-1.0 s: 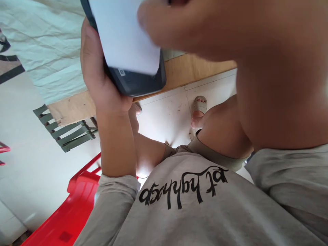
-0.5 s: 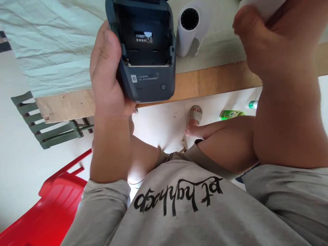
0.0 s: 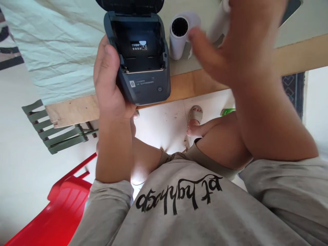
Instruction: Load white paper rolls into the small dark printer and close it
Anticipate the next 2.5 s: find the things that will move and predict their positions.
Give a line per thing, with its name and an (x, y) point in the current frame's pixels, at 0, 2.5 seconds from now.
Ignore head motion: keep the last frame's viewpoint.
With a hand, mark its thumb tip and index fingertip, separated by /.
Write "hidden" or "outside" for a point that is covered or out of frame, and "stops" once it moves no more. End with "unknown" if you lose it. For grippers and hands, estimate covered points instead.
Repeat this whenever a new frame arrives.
white paper roll with wide black core: (181, 36) (145, 67)
left hand: (106, 42)/(127, 31) (144, 76)/(127, 40)
right hand: outside/(216, 32) (147, 82)/(147, 77)

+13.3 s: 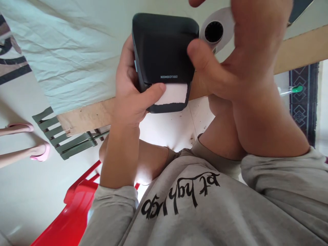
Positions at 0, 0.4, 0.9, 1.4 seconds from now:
left hand: (166, 97)/(151, 39) (153, 83)/(150, 39) (156, 76)/(152, 39) (125, 49)/(151, 47)
right hand: (187, 49)/(184, 18) (174, 78)/(176, 7) (190, 69)/(170, 16) (236, 44)/(169, 14)

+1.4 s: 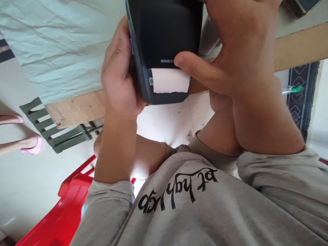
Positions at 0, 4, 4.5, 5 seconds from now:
white paper roll with wide black core: (209, 38) hidden (181, 29) (168, 33)

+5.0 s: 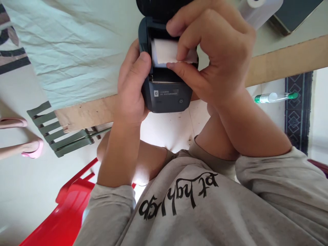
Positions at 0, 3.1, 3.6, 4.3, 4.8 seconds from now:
small dark label printer: (166, 65) (174, 65) (172, 60) (168, 59) (164, 67)
white paper roll with wide black core: (172, 53) (172, 99) (174, 73) (172, 63) (173, 74)
left hand: (142, 61)/(163, 56) (147, 61)/(158, 34) (159, 60)/(169, 35) (148, 60)/(157, 34) (150, 66)/(159, 42)
right hand: (178, 63)/(182, 58) (192, 91)/(179, 15) (218, 35)/(221, 7) (191, 52)/(181, 41) (190, 72)/(171, 37)

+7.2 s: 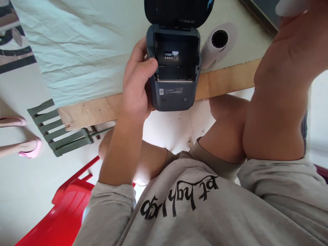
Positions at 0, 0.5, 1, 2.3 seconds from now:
white paper roll with narrow core: hidden (180, 48) (171, 70) (179, 94)
left hand: (157, 63)/(162, 38) (155, 63)/(159, 38) (162, 73)/(164, 41) (173, 100)/(162, 31)

